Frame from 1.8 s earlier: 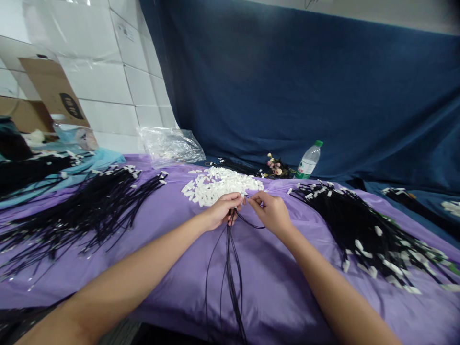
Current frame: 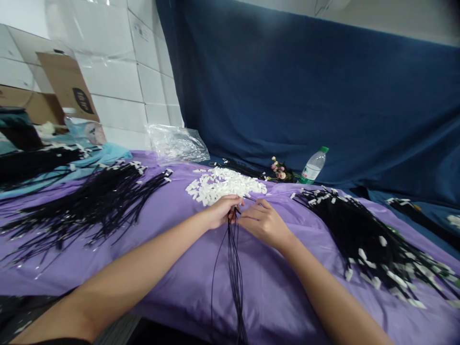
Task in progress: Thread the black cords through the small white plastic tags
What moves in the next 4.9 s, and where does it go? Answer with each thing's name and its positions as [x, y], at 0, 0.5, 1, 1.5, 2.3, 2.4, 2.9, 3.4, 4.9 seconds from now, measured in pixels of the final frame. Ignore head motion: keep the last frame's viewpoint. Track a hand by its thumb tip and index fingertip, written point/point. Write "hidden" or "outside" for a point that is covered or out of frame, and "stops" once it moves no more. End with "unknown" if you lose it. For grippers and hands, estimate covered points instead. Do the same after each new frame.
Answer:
right hand: [241, 220]/[239, 224] [236, 225]/[235, 225] [232, 228]/[229, 229] [259, 200]/[259, 202] [252, 203]/[251, 206] [251, 203]/[249, 206] [250, 202]/[248, 205] [249, 202]/[249, 209] [244, 220]/[239, 221]

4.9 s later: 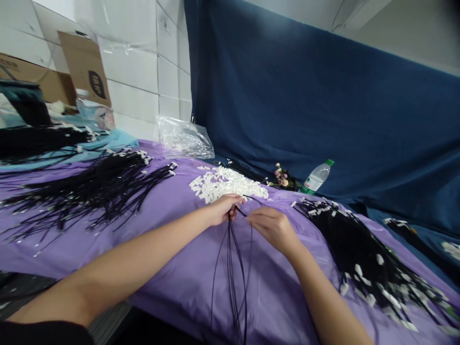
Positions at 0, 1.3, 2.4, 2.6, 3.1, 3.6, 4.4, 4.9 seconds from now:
left hand: [246, 199]/[245, 203] [253, 201]/[250, 207] [254, 203]/[251, 208] [255, 203]/[250, 209] [255, 206]/[250, 212] [253, 203]/[249, 208] [247, 201]/[247, 205] [251, 200]/[250, 205]
right hand: [251, 221]/[246, 222] [261, 207]/[259, 208] [258, 206]/[256, 210] [260, 205]/[257, 209] [259, 204]/[256, 209] [237, 231]/[231, 229] [319, 188]/[305, 187] [260, 205]/[260, 206]

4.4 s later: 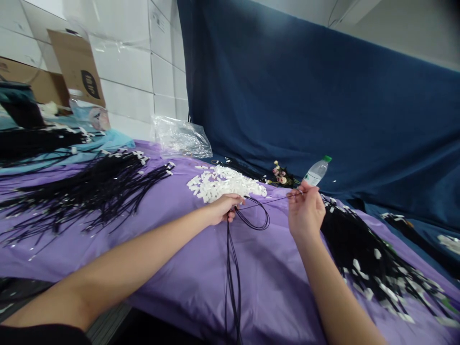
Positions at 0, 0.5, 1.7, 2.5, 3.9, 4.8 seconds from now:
bunch of black cords with white tags: [231, 232] [231, 232] [231, 234] [231, 236] [237, 224] [238, 225]
left hand: [244, 200]/[244, 204] [248, 198]/[247, 204] [251, 202]/[247, 208] [254, 205]/[248, 211] [233, 186]/[235, 188] [234, 188]/[236, 189]
right hand: [315, 185]/[302, 184] [257, 203]/[258, 204] [258, 204]/[257, 206] [257, 206]/[256, 209] [243, 219]/[236, 216] [247, 218]/[239, 220]

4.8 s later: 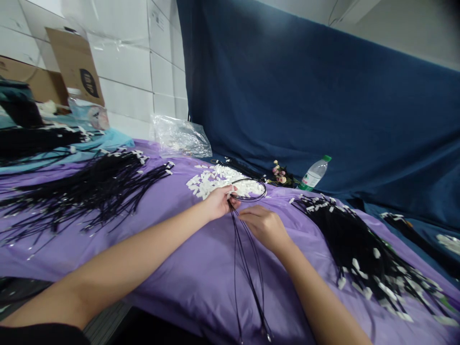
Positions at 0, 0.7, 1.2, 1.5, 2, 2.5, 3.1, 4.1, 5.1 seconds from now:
left hand: [233, 187]/[235, 188] [235, 188]/[237, 190] [235, 188]/[238, 190] [237, 188]/[239, 191] [238, 190]/[238, 193] [247, 192]/[245, 197] [248, 192]/[245, 198] [251, 197]/[249, 202] [238, 193]/[240, 195]
right hand: [246, 217]/[238, 219] [240, 223]/[234, 223] [247, 218]/[239, 217] [256, 206]/[252, 203] [297, 187]/[290, 188] [258, 202]/[257, 205] [259, 201]/[257, 206] [254, 205]/[251, 205] [239, 222]/[233, 223]

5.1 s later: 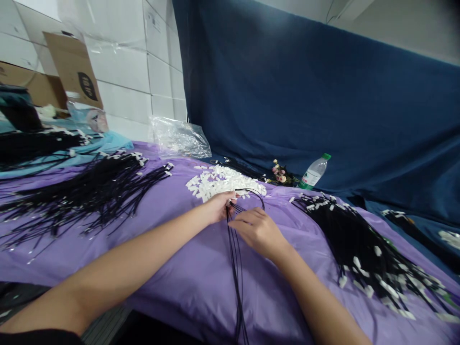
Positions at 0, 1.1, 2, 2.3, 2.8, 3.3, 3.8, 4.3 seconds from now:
bunch of black cords with white tags: [232, 233] [235, 230] [240, 228] stops
right hand: [238, 223]/[232, 224] [238, 224]/[239, 229] [236, 219]/[238, 228] [238, 218]/[238, 225] [241, 217]/[240, 222] [240, 216]/[239, 223] [237, 218]/[236, 224] [237, 216]/[236, 224]

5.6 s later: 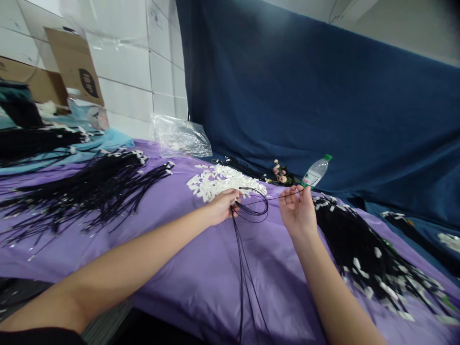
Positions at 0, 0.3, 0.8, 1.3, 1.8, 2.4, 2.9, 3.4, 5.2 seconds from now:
left hand: [241, 191]/[242, 195] [245, 189]/[247, 193] [247, 188]/[249, 193] [247, 187]/[250, 193] [249, 190]/[252, 196] [252, 195]/[252, 201] [251, 194]/[249, 200] [233, 182]/[234, 187] unknown
right hand: [307, 182]/[297, 188] [261, 198]/[261, 202] [261, 202]/[261, 207] [262, 202]/[261, 207] [261, 201]/[260, 208] [254, 205]/[251, 205] [256, 202]/[254, 200] [240, 218]/[239, 218] [230, 225]/[227, 227]

